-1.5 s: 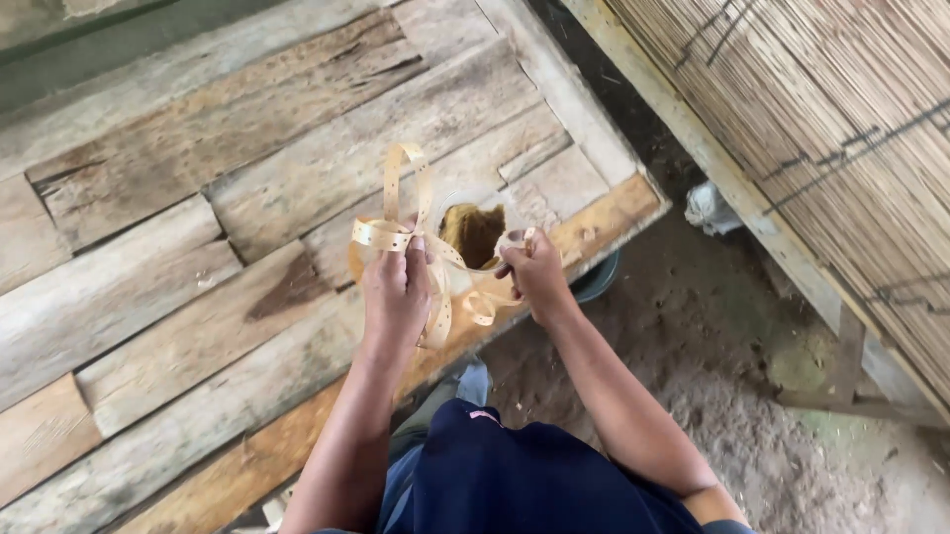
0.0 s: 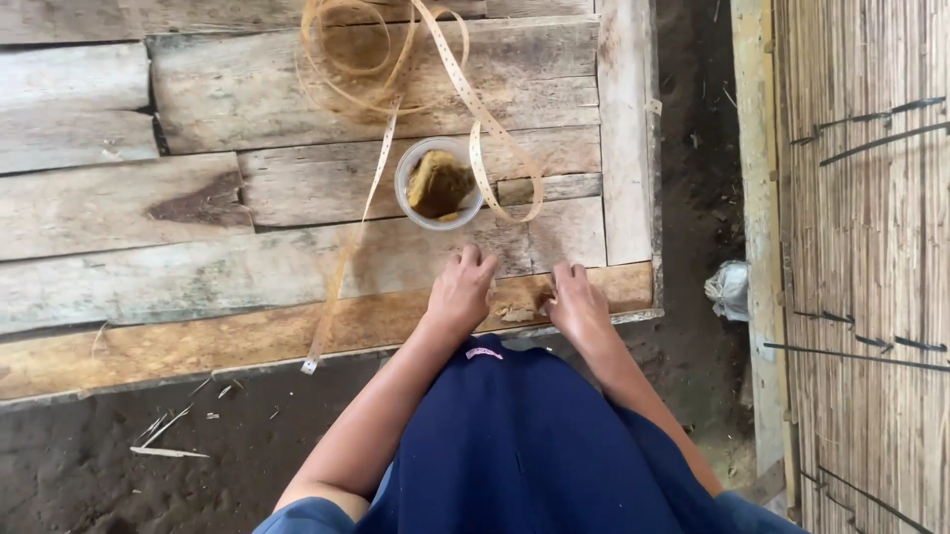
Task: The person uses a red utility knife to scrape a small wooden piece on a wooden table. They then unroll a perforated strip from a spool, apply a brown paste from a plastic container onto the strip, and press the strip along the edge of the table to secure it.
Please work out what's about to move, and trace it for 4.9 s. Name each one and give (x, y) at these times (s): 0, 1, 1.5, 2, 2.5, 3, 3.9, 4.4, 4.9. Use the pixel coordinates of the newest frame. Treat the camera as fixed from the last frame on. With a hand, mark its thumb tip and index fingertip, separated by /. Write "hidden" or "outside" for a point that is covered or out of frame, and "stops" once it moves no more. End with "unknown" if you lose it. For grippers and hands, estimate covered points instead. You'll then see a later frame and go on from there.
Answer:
perforated tan tape strip: (389, 71) (389, 71) (389, 71) (389, 71) (389, 71) (389, 71) (389, 71) (389, 71) (424, 59)
bunch of small wood scraps: (518, 313) (501, 314) (515, 296) (513, 301) (505, 303) (553, 291) hidden hidden hidden
left hand: (486, 292)/(488, 272) (482, 290)/(481, 284) (499, 289)/(506, 288) (498, 314)/(502, 297) (495, 305)/(502, 293) (532, 306)/(550, 294) (642, 325)/(650, 318) (590, 284)/(607, 280) (459, 221)/(464, 209)
right hand: (548, 308)/(557, 286) (516, 319)/(513, 311) (509, 304)/(517, 285) (525, 308)/(512, 294) (515, 310)/(509, 296) (546, 295)/(547, 289) (695, 320)/(694, 317) (620, 260)/(620, 250) (494, 212)/(507, 214)

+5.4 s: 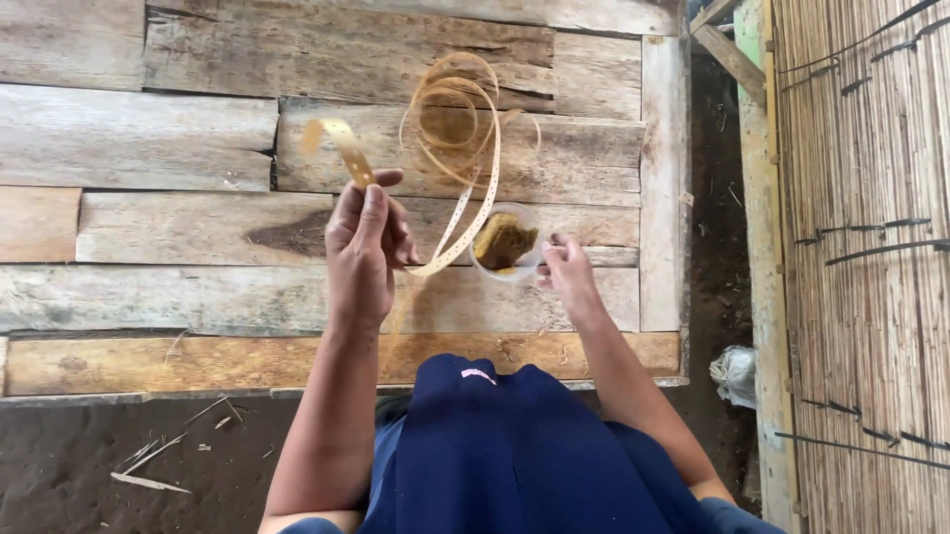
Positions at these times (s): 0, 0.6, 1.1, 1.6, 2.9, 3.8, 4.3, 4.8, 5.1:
perforated tan tape strip: (453, 223) (475, 182) (469, 197) (467, 165) (495, 207) (449, 207) (382, 243) (413, 211) (420, 212)
plastic container with brown paste and sponge: (506, 242) (465, 229) stops
left hand: (373, 187)/(394, 177) (486, 268)/(499, 262) (388, 239)/(388, 217) (496, 217)/(496, 223) (456, 255)/(459, 276) (403, 240)/(418, 260) (113, 325)/(143, 344) (429, 240)/(419, 234) (429, 254)/(420, 243)
right hand: (545, 245)/(554, 240) (536, 175)/(528, 183) (656, 150)/(660, 144) (480, 235)/(476, 223) (538, 178)/(527, 162) (462, 286)/(454, 235) stops

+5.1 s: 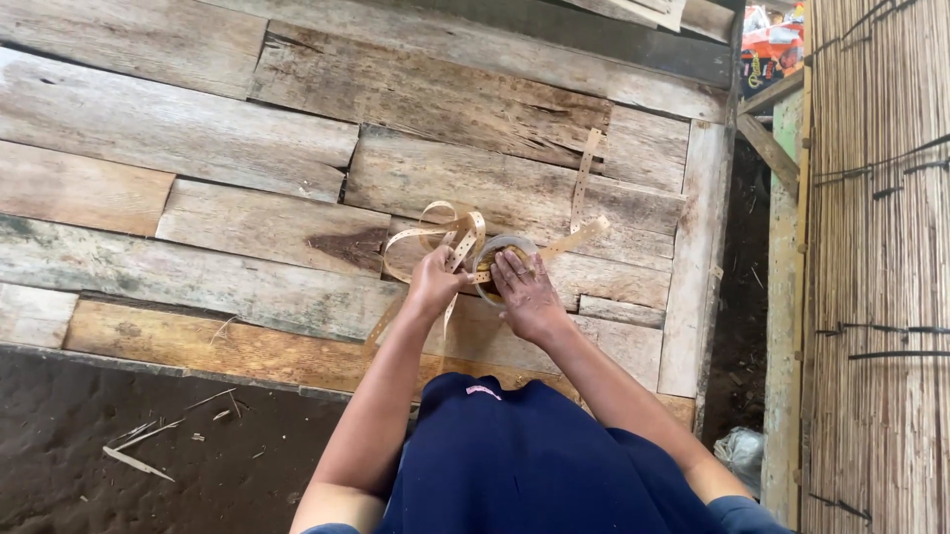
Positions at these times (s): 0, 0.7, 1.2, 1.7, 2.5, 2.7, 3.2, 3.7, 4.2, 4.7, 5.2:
perforated tan tape strip: (465, 242) (396, 200) (552, 191) (714, 143) (658, 248) (609, 243) (696, 342) (717, 418) (791, 437) (841, 372) (700, 354)
left hand: (472, 281)/(464, 270) (361, 178)/(320, 167) (657, 136)/(603, 131) unknown
right hand: (502, 318)/(494, 268) (505, 319)/(495, 269) (503, 317)/(498, 270) (500, 326)/(494, 268) (610, 324)/(563, 339) (659, 314)/(648, 316) (908, 360)/(925, 361) (800, 427)/(808, 437) (836, 434)/(839, 443) (894, 343)/(886, 338) (801, 285)/(793, 278)

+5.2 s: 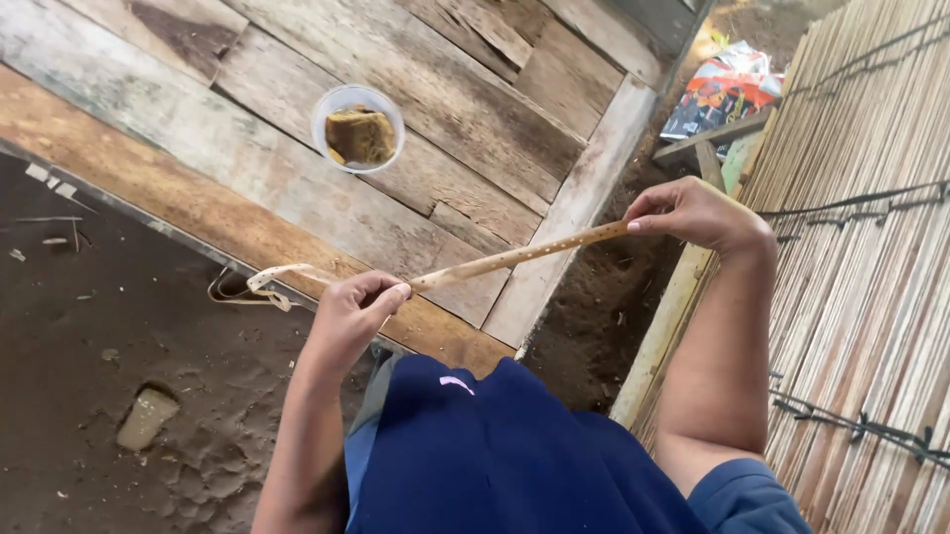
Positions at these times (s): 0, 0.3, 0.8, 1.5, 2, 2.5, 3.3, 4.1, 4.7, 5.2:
perforated tan tape strip: (497, 263) (506, 251) (568, 195) (575, 177) (587, 165) (594, 158) (589, 153) (615, 126) (589, 141) (589, 147)
left hand: (405, 294)/(409, 302) (440, 301)/(445, 308) (526, 262)/(523, 263) (537, 249)/(519, 241) (550, 248)/(547, 239) (573, 208)/(564, 219) (562, 212)/(533, 194) (611, 139)/(609, 143) (584, 151)/(573, 170) (584, 167)/(573, 181)
right hand: (627, 230)/(625, 223) (630, 168)/(627, 159) (648, 89)/(642, 78) (637, 62)/(640, 43) (659, 47)/(668, 28) (675, 29)/(685, 8) (681, 18)/outside (701, 0)/outside (642, 50)/(648, 30) (635, 59)/(643, 36)

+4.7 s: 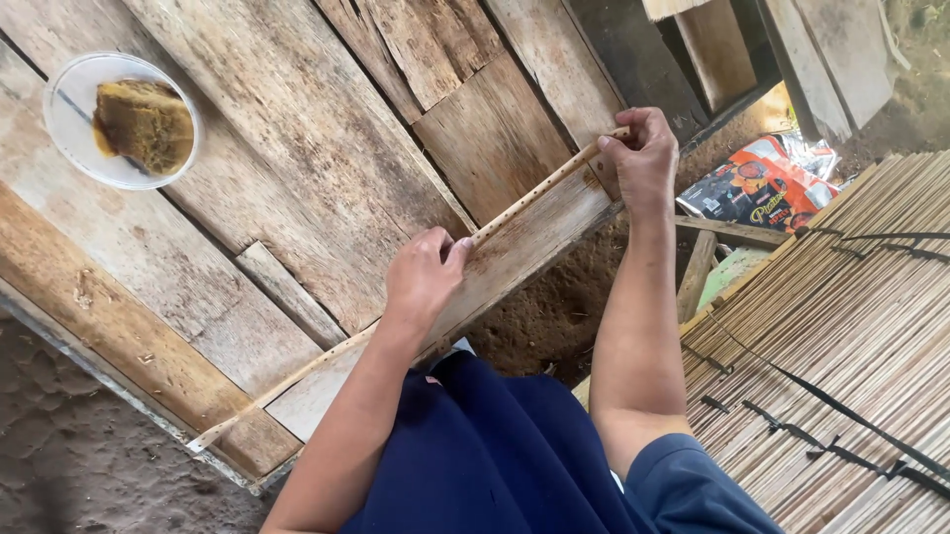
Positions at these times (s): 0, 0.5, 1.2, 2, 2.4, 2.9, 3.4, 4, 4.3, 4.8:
right hand: (600, 141)/(616, 119) (589, 149)/(609, 124) (587, 149)/(608, 125) (558, 78)/(568, 58) (534, 94)/(554, 53) (507, 142)/(510, 134) (470, 225)/(471, 219) (471, 225)/(469, 218) (474, 224)/(466, 215) (573, 140)/(577, 132)

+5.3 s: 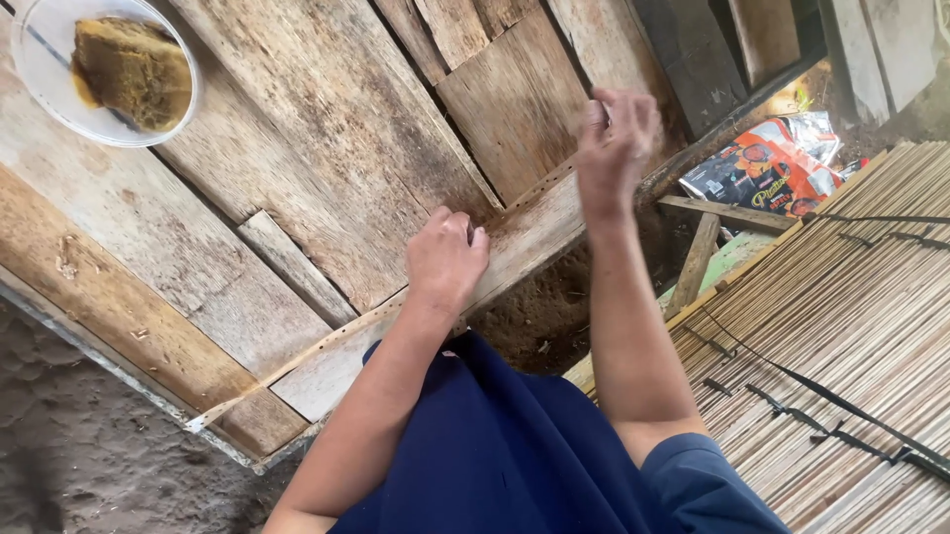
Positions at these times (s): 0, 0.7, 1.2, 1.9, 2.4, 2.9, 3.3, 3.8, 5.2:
perforated tan tape strip: (496, 221) (389, 307) (453, 259) (431, 283) (407, 292) (397, 286) (385, 272) (383, 315) (357, 317)
left hand: (480, 227)/(470, 243) (482, 234)/(465, 250) (464, 280)/(436, 225) (421, 318)/(407, 321) (369, 305)/(376, 286) (354, 303)/(364, 284) (313, 313)/(315, 286) (325, 369)/(324, 376) (273, 369)/(280, 373)
right hand: (591, 98)/(595, 92) (472, 127)/(489, 92) (474, 124)/(481, 91) (472, 127)/(477, 99) (473, 125)/(479, 96) (474, 125)/(477, 96) (472, 126)/(479, 97) (475, 128)/(481, 99) (478, 121)/(483, 93)

